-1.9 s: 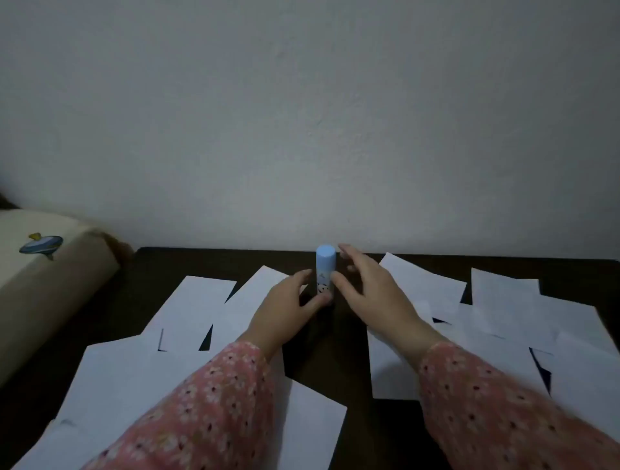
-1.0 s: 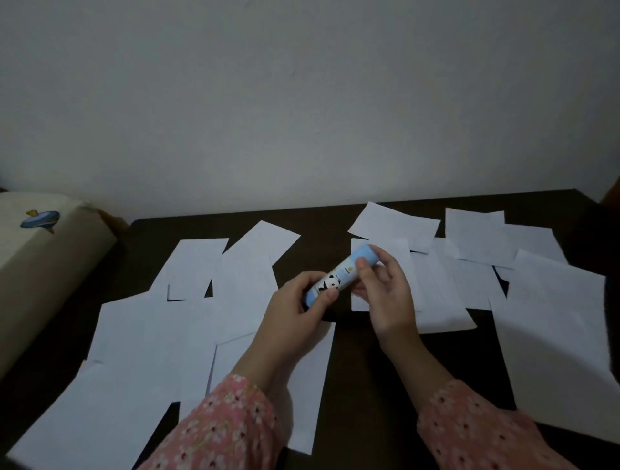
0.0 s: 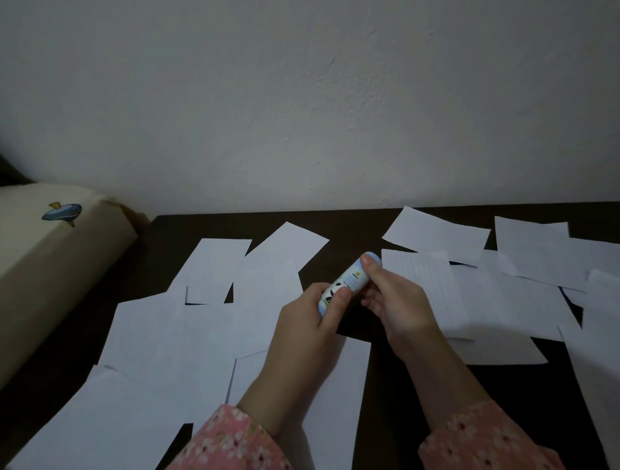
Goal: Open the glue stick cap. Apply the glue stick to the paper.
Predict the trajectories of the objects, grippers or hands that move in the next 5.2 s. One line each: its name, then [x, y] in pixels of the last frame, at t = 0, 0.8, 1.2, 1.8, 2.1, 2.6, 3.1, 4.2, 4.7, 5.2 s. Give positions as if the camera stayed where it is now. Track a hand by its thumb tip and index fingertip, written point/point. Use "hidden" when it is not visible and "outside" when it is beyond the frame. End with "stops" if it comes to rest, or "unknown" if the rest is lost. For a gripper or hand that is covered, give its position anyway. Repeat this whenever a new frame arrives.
glue stick with panda label: [343, 288] [353, 292] [347, 290] [345, 289] [343, 289] [335, 281] [339, 285] [332, 279] [312, 270] [309, 274]
blue glue stick cap: [370, 263] [386, 268] [383, 267] [384, 267] [381, 269] [373, 259] [376, 263] [387, 256] [367, 273] [355, 281]
left hand: [347, 287]/[348, 285] [346, 278]/[355, 304] [347, 279]/[352, 292] [342, 272]/[349, 294] [337, 270]/[345, 297] [336, 268]/[342, 283] [337, 265]/[344, 289] [326, 265]/[327, 276] [302, 257]/[309, 274] [302, 259]/[311, 279]
right hand: [359, 258]/[357, 275] [377, 263]/[362, 270] [370, 259]/[360, 271] [379, 261]/[360, 260] [377, 268]/[358, 269] [376, 260]/[361, 260] [383, 261]/[363, 257] [381, 251]/[379, 239] [355, 281]/[367, 252] [345, 290]/[363, 255]

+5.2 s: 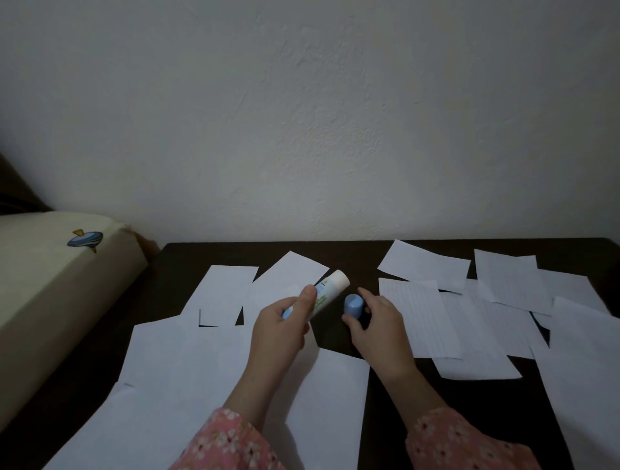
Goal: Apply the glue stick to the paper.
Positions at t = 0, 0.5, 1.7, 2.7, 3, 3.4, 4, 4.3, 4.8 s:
glue stick with panda label: [317, 298] [337, 314] [413, 340] [421, 341] [421, 341] [424, 338] [425, 333] [422, 338] [420, 338]
left hand: [311, 284]/[318, 302] [336, 334]/[345, 316] [397, 377]/[390, 361] [395, 364]/[394, 359] [395, 367]/[401, 363] [387, 350]/[399, 363] [398, 367]/[390, 342] [385, 346]/[401, 360] [385, 347]/[398, 352]
right hand: [345, 313]/[361, 283] [361, 310]/[354, 296] [417, 343]/[405, 325] [431, 339]/[411, 321] [428, 343]/[408, 323] [429, 340]/[414, 321] [428, 337]/[414, 319] [425, 342]/[411, 323] [423, 343]/[411, 324]

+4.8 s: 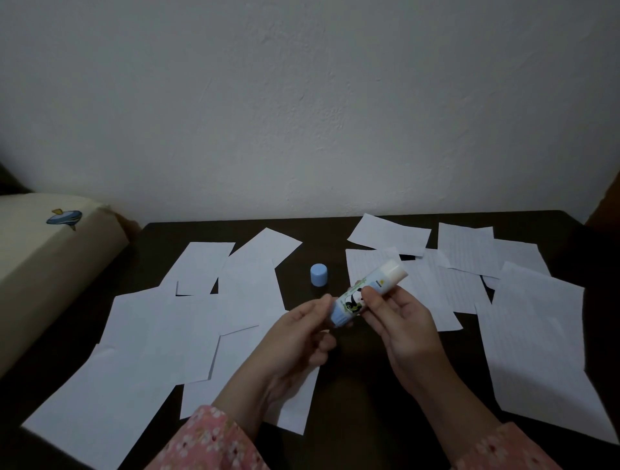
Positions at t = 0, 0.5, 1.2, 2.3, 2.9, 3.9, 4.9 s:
glue stick with panda label: [367, 293] [367, 293] [369, 293] [366, 292] [369, 289] [357, 296] [235, 273]
plain white paper sheet: [284, 372] [284, 372] [284, 372] [284, 372] [284, 372] [284, 372] [295, 354]
left hand: [335, 300]/[350, 307] [340, 311]/[346, 310] [337, 307]/[351, 315] [346, 326]/[337, 308] [345, 318]/[340, 306] [345, 323]/[355, 313] [253, 308]/[241, 286]
right hand: [367, 295]/[363, 283] [368, 293]/[362, 282] [368, 294]/[366, 282] [364, 296]/[359, 285] [367, 292]/[363, 282] [354, 302]/[354, 289] [311, 352]/[322, 313]

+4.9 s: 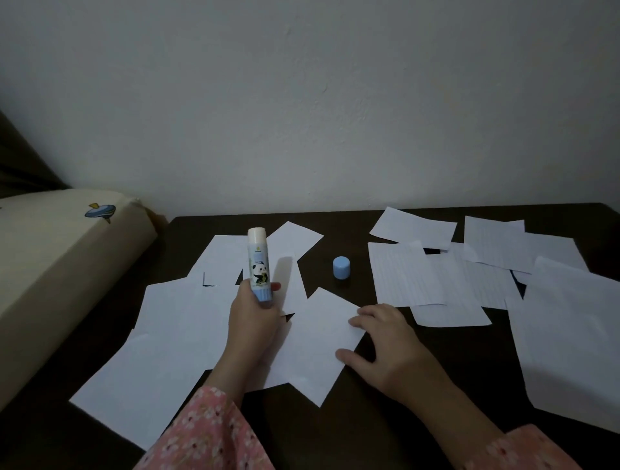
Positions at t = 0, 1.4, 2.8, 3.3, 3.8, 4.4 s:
glue stick with panda label: [260, 265] [329, 273] [382, 331] [339, 324] [300, 313] [283, 276]
plain white paper sheet: [320, 344] [346, 337] stops
left hand: [277, 299]/[266, 277] [329, 279]/[323, 270] [390, 340]/[398, 314] [350, 331]/[350, 307] [306, 315]/[308, 300] [291, 273]/[279, 260]
right hand: [335, 342]/[345, 305] [382, 349]/[373, 316] [390, 368]/[381, 324] [387, 368]/[378, 321] [387, 365]/[379, 323] [392, 366]/[377, 323]

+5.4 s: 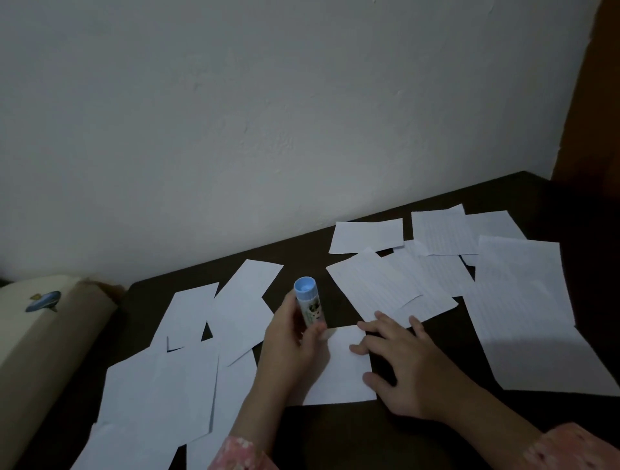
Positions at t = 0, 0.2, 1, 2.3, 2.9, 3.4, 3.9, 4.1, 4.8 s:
glue stick with panda label: [311, 304] [287, 310] [235, 317] [330, 342] [305, 350] [235, 322] [303, 298] [315, 301] [291, 306]
plain white paper sheet: [325, 366] [325, 366] [316, 372] [309, 370] stops
left hand: [324, 319]/[313, 285] [299, 321]/[288, 291] [245, 312]/[230, 303] [347, 361]/[332, 330] [318, 370]/[313, 331] [258, 322]/[241, 301] [321, 309]/[300, 285] [332, 313]/[312, 286] [302, 317]/[286, 287]
right hand: [358, 373]/[344, 342] [358, 373]/[343, 341] [355, 390]/[350, 348] [360, 370]/[346, 346] [361, 370]/[348, 344] [360, 377]/[349, 351] [346, 375]/[333, 332] [346, 378]/[332, 337] [346, 380]/[334, 339]

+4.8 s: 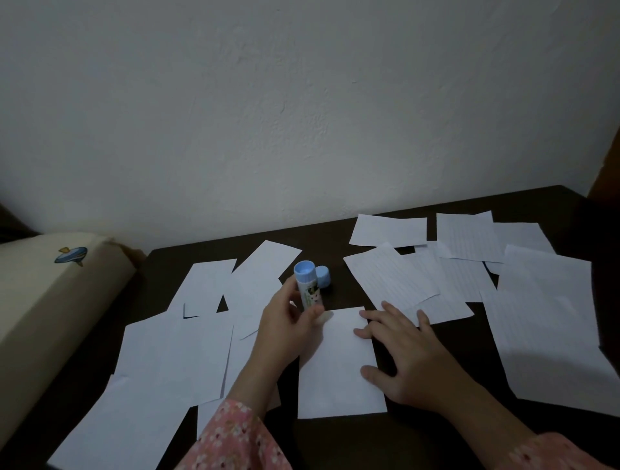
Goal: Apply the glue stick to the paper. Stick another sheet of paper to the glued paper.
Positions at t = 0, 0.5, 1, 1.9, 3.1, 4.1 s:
glue stick with panda label: [310, 289] [258, 275] [276, 279] [302, 273] stops
plain white paper sheet: [340, 360] [340, 360] [344, 361] [361, 363] [356, 350] [361, 366]
lined white paper sheet: [391, 278] [391, 278] [391, 278] [391, 278] [398, 282] [354, 317]
left hand: [320, 301]/[307, 270] [268, 278]/[252, 255] [283, 282]/[275, 264] [313, 284]/[295, 268] [334, 342]/[321, 320] [314, 313]/[305, 300]
right hand: [358, 367]/[349, 326] [357, 366]/[349, 327] [364, 359]/[350, 325] [358, 364]/[348, 324] [415, 301]/[421, 276] [392, 302]/[400, 275]

